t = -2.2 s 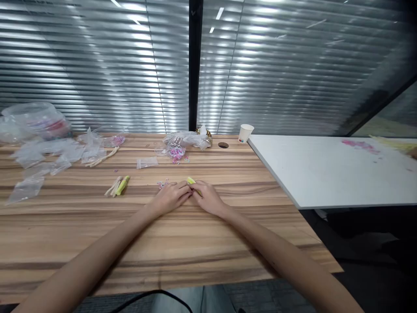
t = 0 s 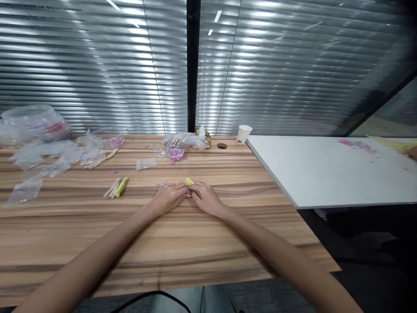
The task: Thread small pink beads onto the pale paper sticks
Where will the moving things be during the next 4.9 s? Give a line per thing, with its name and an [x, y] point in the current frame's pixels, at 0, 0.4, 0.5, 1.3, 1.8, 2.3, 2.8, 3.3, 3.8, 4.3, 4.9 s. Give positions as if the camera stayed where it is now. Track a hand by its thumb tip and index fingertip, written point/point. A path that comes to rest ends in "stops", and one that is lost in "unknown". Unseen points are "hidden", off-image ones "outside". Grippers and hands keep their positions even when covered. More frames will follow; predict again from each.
yellow folded paper bundle: [190, 183] [189, 183] [190, 181] [191, 180] [190, 181] [189, 181] [186, 186] [185, 184] [186, 188] [194, 177] [184, 189]
left hand: [187, 193]/[189, 194] [187, 194]/[191, 195] [187, 190]/[193, 189] [184, 183]/[187, 184] [187, 186]/[191, 186] [186, 184]/[187, 179] [189, 190]/[191, 180] [187, 189]/[189, 179] [192, 193]/[193, 186] [192, 191]/[193, 193] [184, 182]/[183, 188]
right hand: [193, 192]/[186, 195] [192, 193]/[185, 196] [192, 192]/[185, 192] [192, 189]/[184, 191] [193, 184]/[191, 175] [191, 185]/[190, 187] [192, 190]/[186, 192] [187, 188]/[191, 201] [189, 190]/[186, 196] [196, 178]/[195, 186] [195, 191]/[190, 196]

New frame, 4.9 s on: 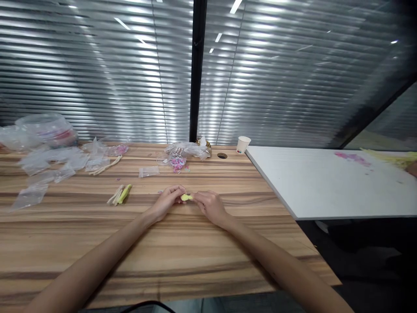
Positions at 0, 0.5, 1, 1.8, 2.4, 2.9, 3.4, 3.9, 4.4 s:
yellow folded paper bundle: [186, 197] [190, 196] [195, 190] [196, 190] [162, 186] [129, 195] [127, 191] stops
pale paper sticks: hidden hidden hidden hidden [305, 176] [305, 176] [305, 176] [293, 174] [286, 173]
left hand: [186, 190]/[185, 196] [188, 193]/[187, 198] [190, 197]/[191, 189] [181, 188]/[175, 173] [165, 177]/[164, 184] [138, 182]/[130, 182] [178, 189]/[177, 182] [181, 191]/[180, 183] [181, 191]/[182, 185]
right hand: [196, 199]/[191, 205] [196, 200]/[193, 202] [195, 191]/[196, 203] [195, 191]/[192, 198] [189, 195]/[184, 203] [187, 199]/[184, 206] [239, 165]/[235, 163] [290, 174]/[291, 172] [291, 178]/[287, 176]

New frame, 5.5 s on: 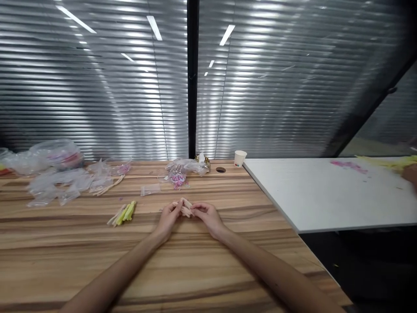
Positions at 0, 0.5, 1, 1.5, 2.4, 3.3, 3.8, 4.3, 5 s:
pale paper sticks: [186, 208] [189, 211] [189, 213] [187, 208] [200, 203] [201, 202] [199, 204] [200, 204] [197, 208]
small pink bead: hidden hidden hidden hidden hidden hidden [160, 207] [174, 199] [189, 209]
left hand: [185, 201]/[189, 208] [187, 206]/[193, 206] [187, 207]/[190, 206] [190, 210]/[191, 213] [174, 200]/[174, 203] [165, 215]/[164, 211] [161, 210]/[164, 207] [177, 199]/[175, 196] [191, 211]/[190, 209]
right hand: [191, 211]/[191, 209] [191, 210]/[188, 205] [190, 211]/[184, 212] [189, 216]/[182, 212] [196, 203]/[194, 211] [196, 204]/[195, 212] [194, 205]/[195, 214] [197, 205]/[194, 195] [191, 211]/[185, 209]

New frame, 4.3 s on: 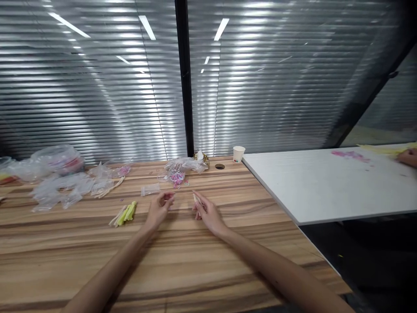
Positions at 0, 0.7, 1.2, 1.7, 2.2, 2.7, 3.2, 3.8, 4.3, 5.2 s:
pale paper sticks: [195, 201] [193, 205] [193, 206] [194, 207] [191, 205] [197, 200] [196, 200] [195, 199] [191, 204] [185, 208]
small pink bead: [173, 197] [188, 207] [189, 206] [187, 205] hidden hidden hidden hidden hidden hidden
left hand: [175, 198]/[174, 195] [190, 209]/[189, 206] [189, 209]/[190, 206] [187, 207]/[189, 205] [184, 211]/[188, 212] [189, 211]/[190, 218] [189, 214]/[190, 219] [188, 212]/[192, 217] [189, 216]/[185, 221] [187, 208]/[190, 209]
right hand: [196, 203]/[192, 192] [190, 208]/[184, 206] [191, 206]/[186, 211] [191, 209]/[186, 212] [191, 213]/[188, 217] [196, 210]/[192, 212] [196, 210]/[194, 211] [195, 209]/[193, 212] [191, 214]/[187, 215] [199, 218]/[183, 203]

